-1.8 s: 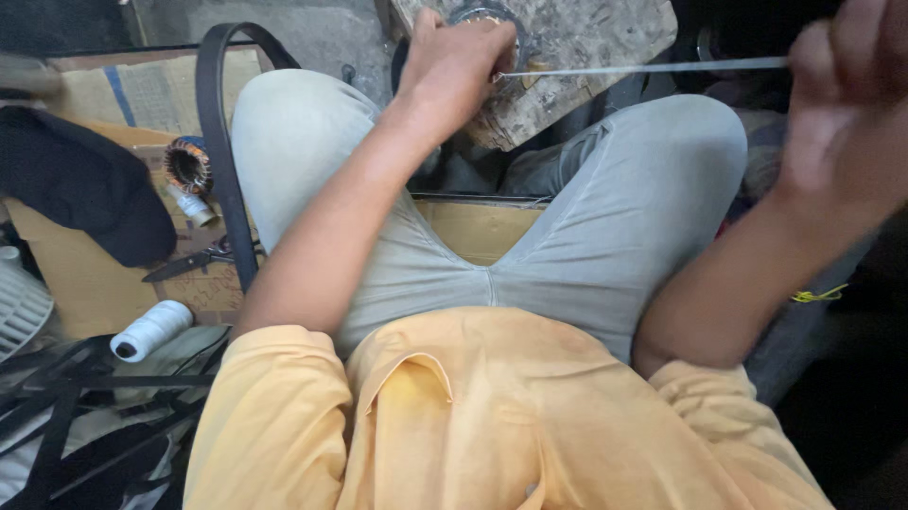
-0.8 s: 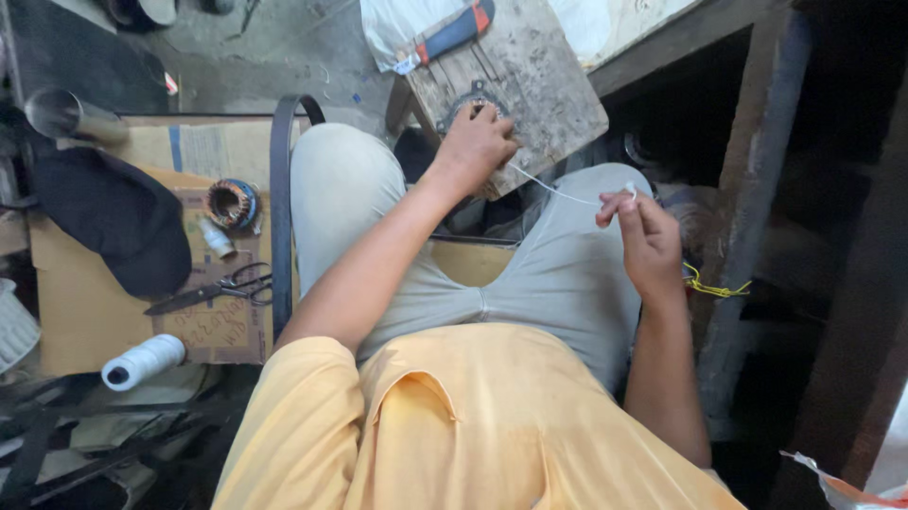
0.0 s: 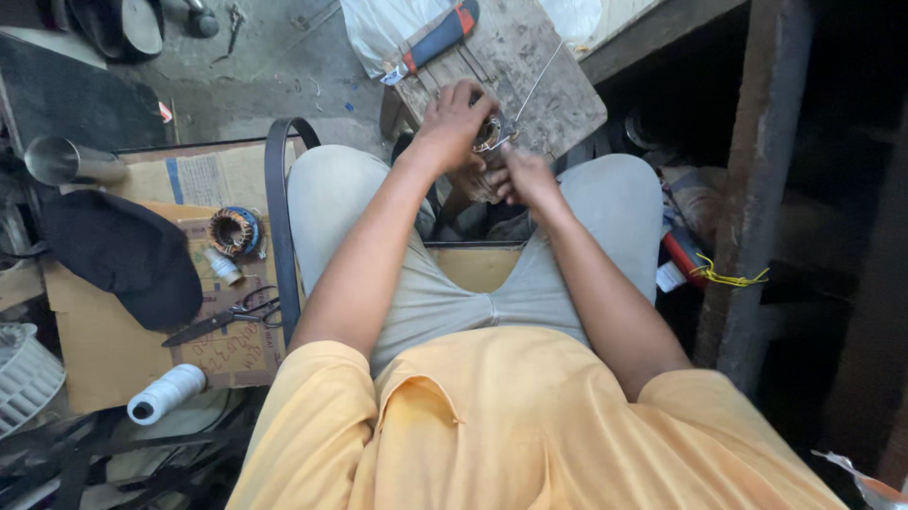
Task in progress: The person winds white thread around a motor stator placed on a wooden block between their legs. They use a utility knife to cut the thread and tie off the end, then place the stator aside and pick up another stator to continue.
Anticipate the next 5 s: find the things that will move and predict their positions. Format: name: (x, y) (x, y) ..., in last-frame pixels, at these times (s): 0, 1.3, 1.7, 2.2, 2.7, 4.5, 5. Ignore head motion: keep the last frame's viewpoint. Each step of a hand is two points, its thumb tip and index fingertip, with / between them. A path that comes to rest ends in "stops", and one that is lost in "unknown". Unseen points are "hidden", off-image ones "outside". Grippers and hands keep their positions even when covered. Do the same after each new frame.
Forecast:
length of white thread: (522, 109) (530, 155) (513, 159) (505, 131) (494, 108) (482, 127) (481, 128)
left hand: (475, 166)/(495, 107) (471, 146)/(493, 101) (468, 140)/(490, 102) (465, 131)/(489, 103) (481, 145)/(482, 104) unknown
right hand: (505, 150)/(493, 168) (575, 129)/(564, 151) (536, 125)/(541, 144) (547, 69)/(550, 94) (514, 25)/(528, 50) (489, 136)/(484, 128) (479, 142)/(478, 132)

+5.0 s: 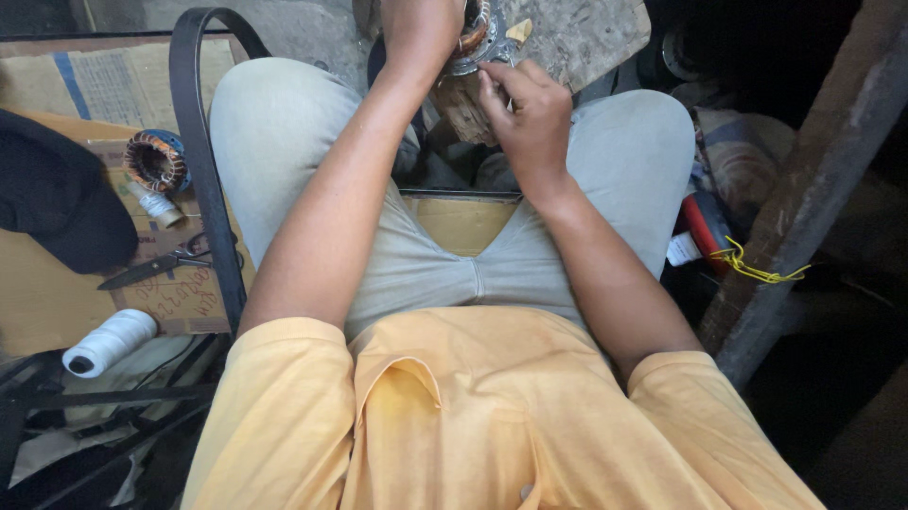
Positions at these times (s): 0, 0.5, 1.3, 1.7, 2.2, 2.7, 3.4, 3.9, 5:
motor stator with copper windings: hidden (479, 45) (479, 48) (480, 49) (483, 46) (488, 55) (499, 62) hidden (497, 69)
length of white thread: (490, 57) (499, 46) (509, 24) (510, 26) (511, 24) (522, 49) (506, 68) (524, 143) (536, 167)
right hand: (484, 77)/(485, 63) (477, 88)/(483, 78) (473, 89)/(488, 91) (472, 87)/(486, 88) (473, 92)/(494, 88) (548, 84)/(549, 69) (527, 62)/(524, 51) (513, 79)/(507, 61) (597, 251)/(602, 280)

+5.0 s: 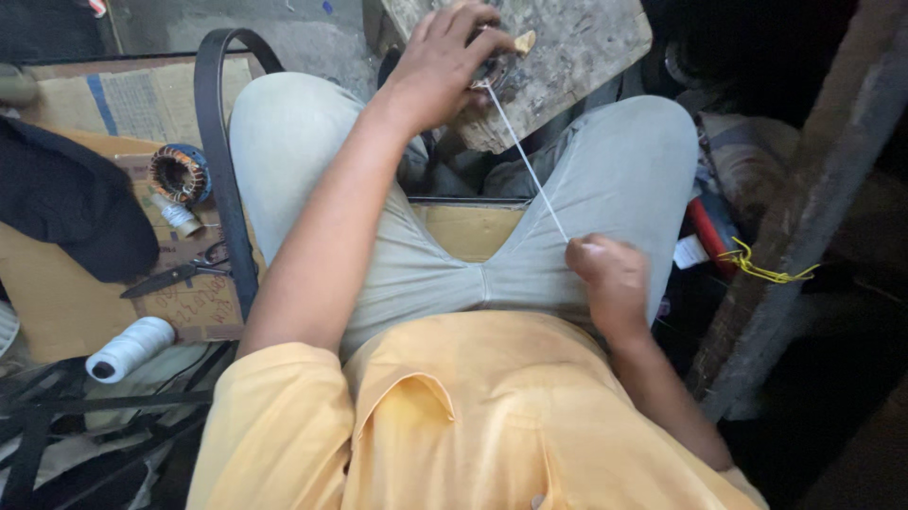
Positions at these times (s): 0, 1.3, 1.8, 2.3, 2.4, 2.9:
length of white thread: (526, 162) (483, 98) (499, 70) (502, 51) (494, 54) (535, 44)
left hand: (480, 100)/(509, 40) (470, 93)/(491, 37) (466, 86)/(484, 26) (491, 82)/(482, 36) (490, 73)/(480, 41) (478, 48)/(478, 25)
right hand: (591, 243)/(597, 272) (523, 76)/(504, 111) outside/(544, 40) outside/(539, 14) outside/(541, 15) (597, 23)/(603, 36)

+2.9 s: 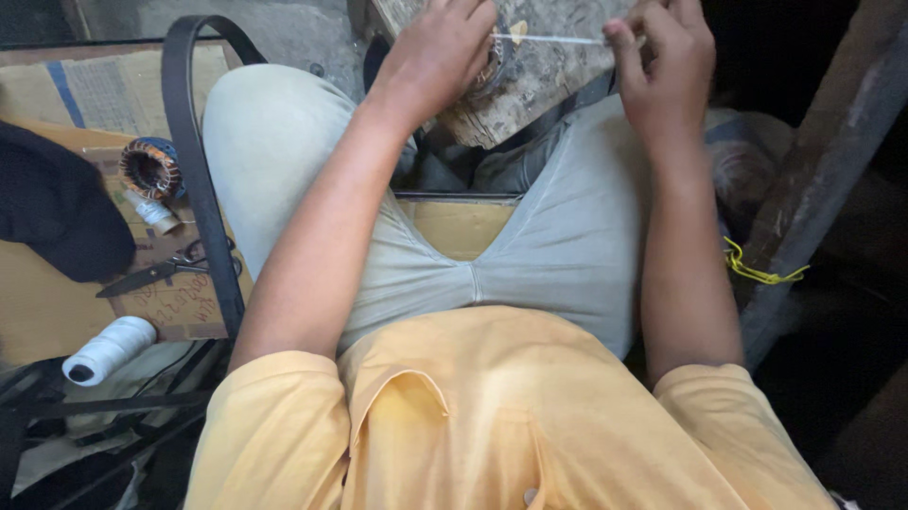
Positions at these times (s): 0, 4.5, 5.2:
length of white thread: (550, 40) (501, 47) (497, 43)
right hand: (618, 21)/(622, 35) (485, 77)/(493, 92) (481, 79)/(491, 93)

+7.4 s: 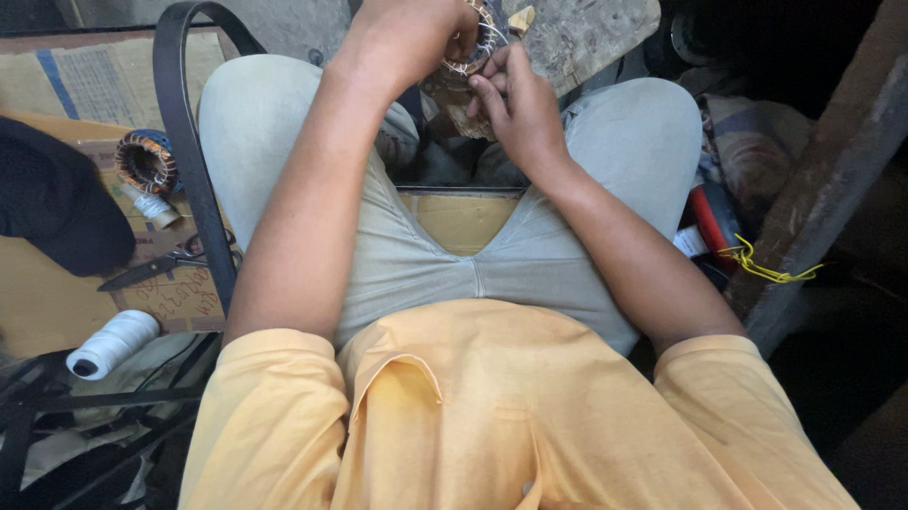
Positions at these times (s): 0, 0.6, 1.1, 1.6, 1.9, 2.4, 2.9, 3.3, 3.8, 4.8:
motor stator with copper windings: (470, 42) (474, 47) (474, 53) (457, 80) (457, 80) (457, 80) (482, 63) (473, 56) (471, 62) hidden
length of white thread: (494, 31) (499, 31) (525, 38) (491, 76) (513, 64) (500, 69) (499, 64) (493, 73) (490, 90) (515, 105)
left hand: (453, 44)/(458, 43) (460, 41)/(465, 42) (464, 45)/(472, 38) (494, 54)/(490, 67) (510, 28)/(516, 45) (517, 25)/(528, 26) (494, 36)/(490, 22) (468, 34)/(471, 27) (490, 22)/(484, 15) (526, 23)/(525, 18)
right hand: (474, 78)/(492, 71) (474, 90)/(502, 66) (519, 82)/(523, 78) (504, 84)/(512, 59) (522, 85)/(519, 42) (511, 67)/(524, 46) (524, 58)/(529, 53) (521, 71)/(528, 61) (514, 117)/(518, 108) (650, 73)/(578, 107)

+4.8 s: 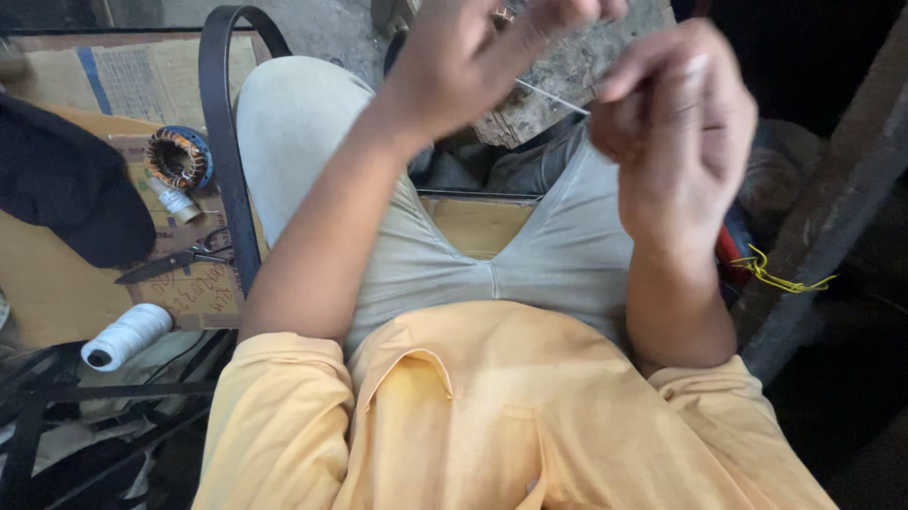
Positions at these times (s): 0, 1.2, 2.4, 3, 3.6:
length of white thread: (553, 98) (522, 88) (528, 48) (586, 51) (617, 63)
left hand: (566, 19)/(564, 16) (496, 67)/(502, 65) (511, 76)/(501, 62) (519, 55)/(509, 48) (517, 55)/(504, 49)
right hand: (692, 67)/(615, 101) (558, 60)/(539, 97) outside outside (732, 62)/(764, 35)

